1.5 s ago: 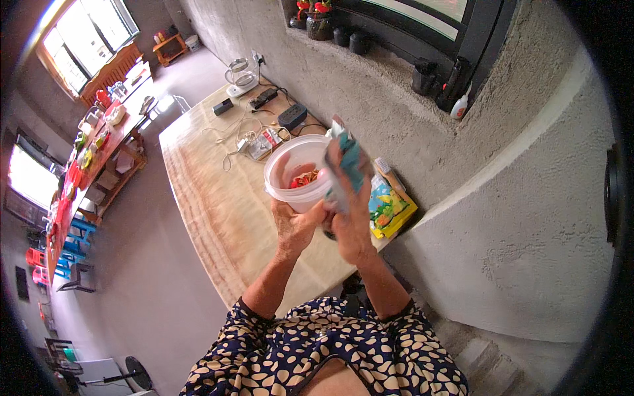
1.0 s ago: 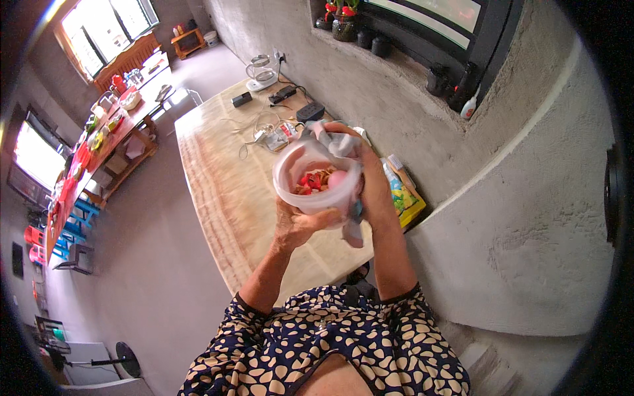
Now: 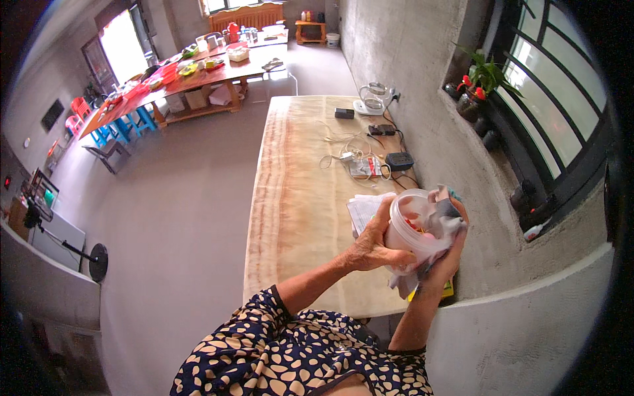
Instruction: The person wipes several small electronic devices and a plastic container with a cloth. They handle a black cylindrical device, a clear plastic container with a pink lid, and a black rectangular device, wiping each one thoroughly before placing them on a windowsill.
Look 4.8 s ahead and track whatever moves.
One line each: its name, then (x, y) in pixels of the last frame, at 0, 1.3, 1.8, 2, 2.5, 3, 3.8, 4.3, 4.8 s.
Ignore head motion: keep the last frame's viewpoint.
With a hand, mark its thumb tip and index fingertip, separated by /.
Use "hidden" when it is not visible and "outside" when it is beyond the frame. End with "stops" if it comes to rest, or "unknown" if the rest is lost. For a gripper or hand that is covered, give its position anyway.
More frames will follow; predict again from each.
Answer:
clear plastic container: (414, 226) (418, 227) (406, 205) (414, 217) (420, 221) (392, 219) (390, 213) (400, 228) (402, 226)
gray and teal cloth: (439, 226) (421, 200) (426, 233) (438, 223) (442, 222) (419, 237) (404, 239) (393, 272) (428, 235)
left hand: (413, 261)/(410, 198) (412, 260)/(398, 193) (411, 234)/(384, 179) (412, 245)/(393, 185) (398, 238)/(395, 190) (393, 239)/(381, 188) (385, 226)/(368, 181) (393, 238)/(383, 190) (412, 266)/(387, 193)
right hand: (467, 227)/(452, 202) (445, 211)/(427, 194) (407, 243)/(445, 215) (450, 230)/(445, 205) (452, 226)/(434, 207) (414, 252)/(426, 223) (410, 230)/(409, 214) (430, 230)/(421, 214) (423, 252)/(421, 232)

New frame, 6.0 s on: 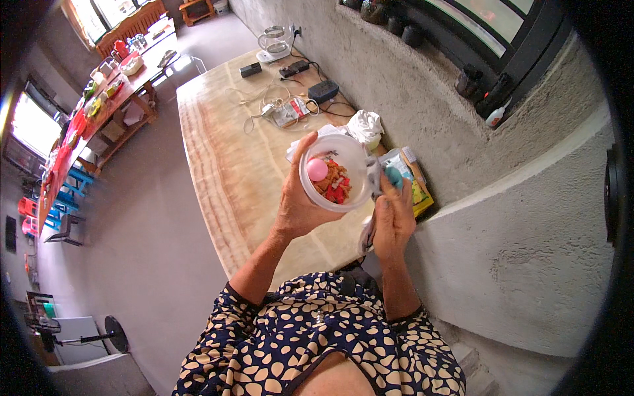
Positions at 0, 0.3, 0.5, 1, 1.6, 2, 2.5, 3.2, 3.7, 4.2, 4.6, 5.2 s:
clear plastic container: (336, 174) (343, 177) (356, 178) (371, 210) (364, 213) (366, 191) (350, 203) (376, 208) (340, 165) (314, 146) (328, 164) (342, 158)
gray and teal cloth: (379, 186) (350, 210) (335, 206) (390, 198) (354, 173) (391, 200) (353, 176) (365, 178) (376, 134) (341, 185) (369, 160) (392, 152)
small pink ball: (317, 169) (324, 173) hidden hidden hidden (356, 181) hidden hidden (343, 157) (333, 159) (324, 161) hidden
left hand: (349, 207)/(313, 136) (350, 206)/(317, 143) (350, 213)/(336, 167) (374, 234)/(358, 181) (378, 232)/(366, 180) (370, 218)/(350, 167) (370, 211)/(348, 171) (377, 222)/(361, 175) (358, 188)/(328, 138) (314, 163)/(302, 127) (333, 190)/(316, 138) (368, 189)/(326, 138)
right hand: (381, 198)/(380, 173) (349, 231)/(348, 210) (338, 229)/(330, 210) (382, 168)/(383, 165) (356, 189)/(360, 175) (387, 201)/(403, 169) (367, 195)/(366, 166) (369, 170)/(370, 151) (389, 141)/(388, 119) (341, 198)/(346, 176) (364, 159)/(364, 132) (389, 165)/(389, 142)

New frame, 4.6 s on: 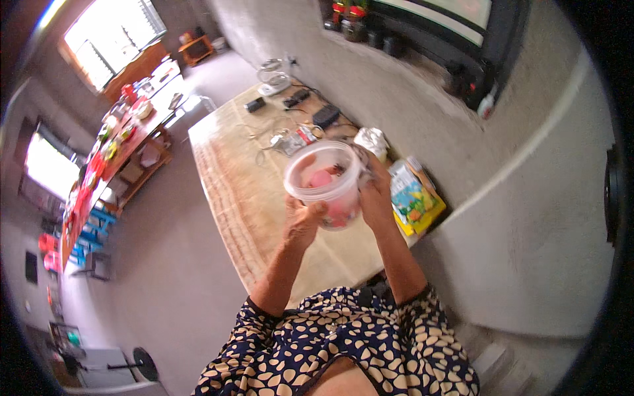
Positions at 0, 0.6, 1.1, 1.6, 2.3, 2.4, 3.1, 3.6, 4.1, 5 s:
clear plastic container: (324, 181) (297, 183) (292, 179) (294, 175) (331, 194) (324, 184) (311, 172) (354, 208) (360, 213) (374, 195)
gray and teal cloth: (364, 173) (380, 162) (366, 199) (342, 205) (353, 144) (360, 160) (356, 176) hidden hidden (381, 251)
small pink ball: (320, 179) hidden hidden hidden (332, 184) (324, 171) (309, 159) (361, 199) (369, 203) (377, 193)
left hand: (327, 203)/(313, 160) (359, 199)/(321, 158) (350, 195)/(313, 156) (312, 193)/(301, 166) (340, 215)/(314, 164) (330, 202)/(309, 160) (323, 195)/(295, 158) (363, 249)/(328, 169) (365, 248)/(338, 187) (382, 241)/(350, 176)
right hand: (358, 173)/(356, 148) (379, 174)/(377, 154) (367, 190)/(367, 173) (330, 223)/(340, 193) (360, 154)/(351, 137) (355, 174)/(356, 150) (355, 193)/(359, 167) (375, 189)/(363, 175) (391, 208)/(362, 196) (394, 217)/(377, 207)

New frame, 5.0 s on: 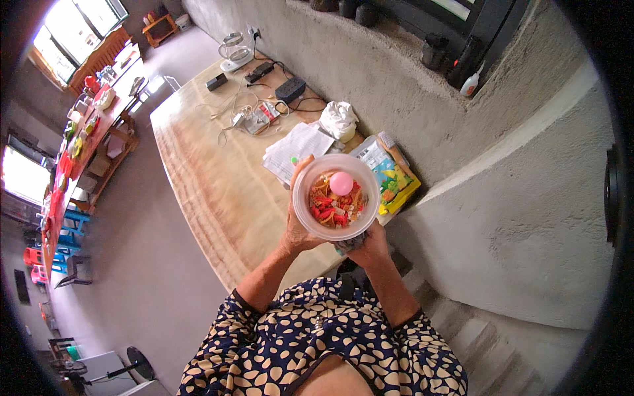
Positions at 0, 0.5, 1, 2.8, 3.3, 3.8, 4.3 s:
clear plastic container: (336, 197) (358, 193) (367, 148) (391, 24) stops
gray and teal cloth: (350, 244) (407, 179) (383, 192) (414, 161) (419, 167) (424, 159) (417, 99)
small pink ball: (341, 183) (365, 182) (369, 142) hidden hidden (404, 20) hidden
left hand: (349, 237)/(309, 165) (372, 234)/(334, 155) (386, 177)/(351, 130) (387, 22)/(382, 14) (389, 24)/(381, 16) (408, 26)/(401, 19) (405, 102)/(410, 98)
right hand: (362, 207)/(343, 195) (411, 177)/(407, 168) (393, 174)/(385, 162) (416, 164)/(413, 153) (421, 170)/(419, 159) (426, 163)/(427, 148) (415, 109)/(423, 89)

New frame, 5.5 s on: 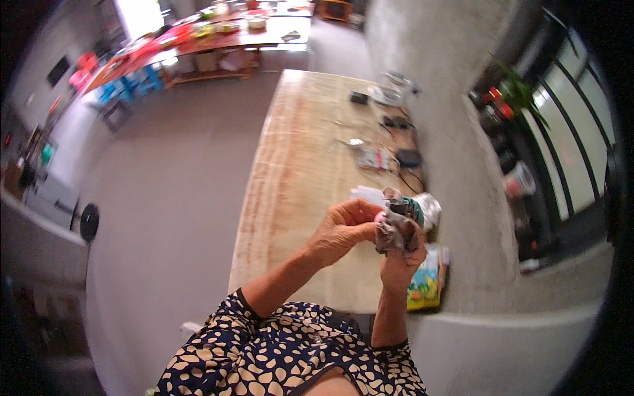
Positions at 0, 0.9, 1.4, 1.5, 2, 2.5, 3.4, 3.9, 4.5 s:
gray and teal cloth: (398, 224) (241, 252) (262, 227) (276, 219) (355, 197) (375, 228) (419, 265) (426, 252) (402, 268)
small pink ball: (379, 218) hidden hidden hidden hidden (366, 212) (398, 255) (402, 263) (398, 262)
left hand: (377, 227)/(381, 213) (239, 268)/(227, 254) (269, 243)/(242, 224) (282, 240)/(253, 217) (330, 221)/(323, 195) (357, 220)/(367, 200) (398, 271)/(407, 247) (400, 274)/(403, 251) (385, 253)/(401, 241)
right hand: (385, 238)/(394, 219) (245, 260)/(236, 243) (263, 231)/(257, 204) (273, 217)/(269, 197) (340, 206)/(345, 183) (369, 231)/(384, 215) (409, 266)/(425, 254) (419, 248)/(430, 235) (391, 269)/(406, 259)

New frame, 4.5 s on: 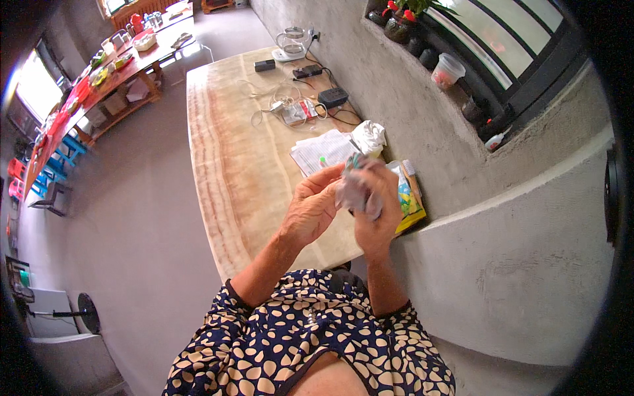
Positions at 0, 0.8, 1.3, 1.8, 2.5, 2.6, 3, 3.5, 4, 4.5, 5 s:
gray and teal cloth: (359, 186) (386, 221) (401, 187) (423, 177) (446, 160) (449, 159) (464, 158) (464, 153) (460, 174) (457, 182) (476, 169)
small pink ball: (354, 185) (351, 189) (373, 192) (399, 176) (435, 154) (436, 152) (442, 147) (453, 141) (455, 60) (456, 68) (456, 68)
left hand: (335, 180)/(346, 163) (339, 188)/(349, 174) (358, 189)/(370, 179) (400, 182)/(396, 159) (436, 164)/(424, 139) (436, 161)/(426, 140) (435, 145)/(441, 146) (447, 137)/(450, 139) (454, 64)/(451, 56) (479, 109)/(475, 93) (467, 120)/(459, 100)
right hand: (349, 194)/(357, 176) (370, 229)/(383, 206) (393, 191)/(400, 176) (413, 183)/(419, 170) (447, 158)/(442, 149) (448, 159)/(443, 151) (457, 164)/(460, 150) (464, 152)/(462, 148) (458, 174)/(461, 166) (455, 183)/(459, 175) (471, 172)/(477, 164)

